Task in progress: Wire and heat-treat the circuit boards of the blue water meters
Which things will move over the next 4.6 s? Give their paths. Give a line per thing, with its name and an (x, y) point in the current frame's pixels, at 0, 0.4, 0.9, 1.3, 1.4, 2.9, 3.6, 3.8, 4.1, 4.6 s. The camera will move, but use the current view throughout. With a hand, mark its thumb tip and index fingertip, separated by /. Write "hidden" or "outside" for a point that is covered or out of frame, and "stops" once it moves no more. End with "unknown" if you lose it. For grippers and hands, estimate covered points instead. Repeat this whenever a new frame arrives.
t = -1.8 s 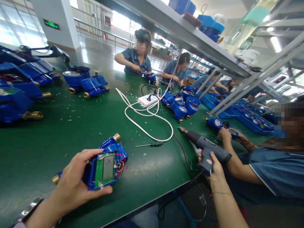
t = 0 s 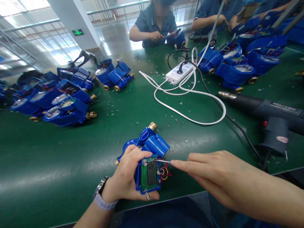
blue water meter with open circuit board housing: (147, 158) (147, 157) (146, 154) (145, 153) (145, 153) (145, 153) (145, 151) stops
screwdriver with green-black handle: (177, 163) (172, 155) (167, 152) (164, 152) (164, 151) (165, 156) (164, 149) (164, 148) (164, 147) (164, 151)
left hand: (159, 198)/(153, 154) (158, 199)/(153, 154) (157, 197)/(152, 153) (155, 194)/(152, 154) (155, 194)/(152, 154) (153, 192)/(152, 154) (152, 196)/(149, 141) (152, 196)/(149, 140) (152, 195)/(150, 140) (151, 191)/(150, 142)
right hand: (194, 173)/(171, 168) (192, 163)/(167, 162) (191, 163)/(162, 160) (175, 161)/(160, 164) (174, 160)/(160, 165) (180, 166)/(158, 164) (168, 157)/(157, 164) (169, 156)/(157, 164) (168, 154)/(156, 163) (171, 158)/(155, 162)

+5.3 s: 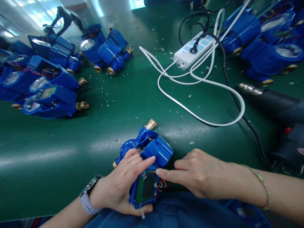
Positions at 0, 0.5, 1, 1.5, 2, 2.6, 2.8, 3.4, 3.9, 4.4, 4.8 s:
screwdriver with green-black handle: (169, 172) (170, 172) (168, 171) (168, 173) (169, 172) (169, 172) (169, 171) (170, 170) (170, 169) (175, 168) (173, 169)
left hand: (149, 209)/(152, 158) (150, 209)/(154, 159) (151, 210)/(156, 161) stops
right hand: (178, 175)/(156, 172) (169, 176)/(153, 178) (174, 175)/(159, 186) (167, 178)/(153, 184) (175, 178)/(163, 186) (176, 176)/(161, 181) (177, 174)/(159, 175) (173, 174)/(159, 171) (180, 174)/(157, 172) (184, 175)/(166, 171) (183, 173)/(162, 173)

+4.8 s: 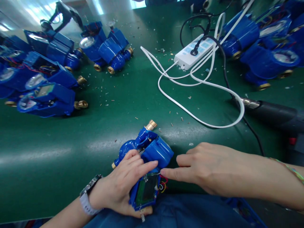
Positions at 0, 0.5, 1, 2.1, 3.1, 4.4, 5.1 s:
screwdriver with green-black handle: (173, 170) (173, 169) (172, 170) (173, 170) (176, 170) (172, 164) (171, 162)
right hand: (184, 175)/(163, 175) (183, 170)/(159, 172) (179, 171)/(157, 172) (180, 173)/(161, 172) (179, 180)/(166, 170) (177, 171)/(160, 169) (175, 172)/(159, 169)

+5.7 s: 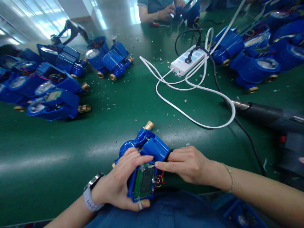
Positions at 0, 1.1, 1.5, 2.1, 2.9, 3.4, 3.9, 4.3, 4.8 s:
blue water meter with open circuit board housing: (143, 160) (143, 160) (142, 163) (140, 164) (140, 165) (140, 164) (141, 166) stops
screwdriver with green-black handle: (167, 158) (175, 164) (157, 161) (157, 182) (159, 184) (156, 172) (160, 158) (152, 175) (154, 166)
left hand: (148, 202)/(152, 159) (151, 206)/(147, 150) (150, 207)/(145, 150) (149, 209)/(145, 151) (149, 209)/(148, 152) (149, 206)/(147, 153) (149, 209)/(144, 152) (148, 208)/(145, 153) (152, 206)/(144, 154)
right hand: (171, 163)/(156, 165) (166, 170)/(164, 166) (156, 167)/(160, 168) (152, 175)/(156, 171) (151, 176)/(155, 171) (148, 168)/(147, 166) (148, 162)/(147, 164) (147, 168)/(151, 170) (151, 162)/(154, 163)

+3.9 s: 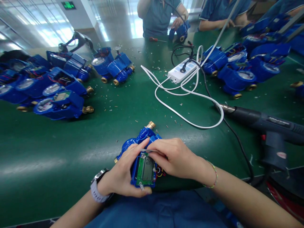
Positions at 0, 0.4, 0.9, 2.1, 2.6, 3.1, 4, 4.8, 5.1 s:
blue water meter with open circuit board housing: (144, 154) (144, 154) (144, 154) (144, 156) (143, 162) stops
dark gray heat gun: (267, 124) (267, 124) (267, 124) (267, 124) (270, 127) (225, 154) hidden hidden hidden
screwdriver with green-black handle: (159, 153) (152, 168) (153, 161) (176, 135) stops
left hand: (150, 195)/(146, 143) (149, 195)/(147, 144) (153, 191)/(147, 144) (150, 197)/(146, 150) (155, 199)/(145, 164) (140, 196)/(137, 186) outside unknown
right hand: (150, 152)/(148, 155) (149, 157)/(152, 159) (152, 154)/(154, 154) (216, 133)/(227, 123) (258, 133)/(274, 129) unknown

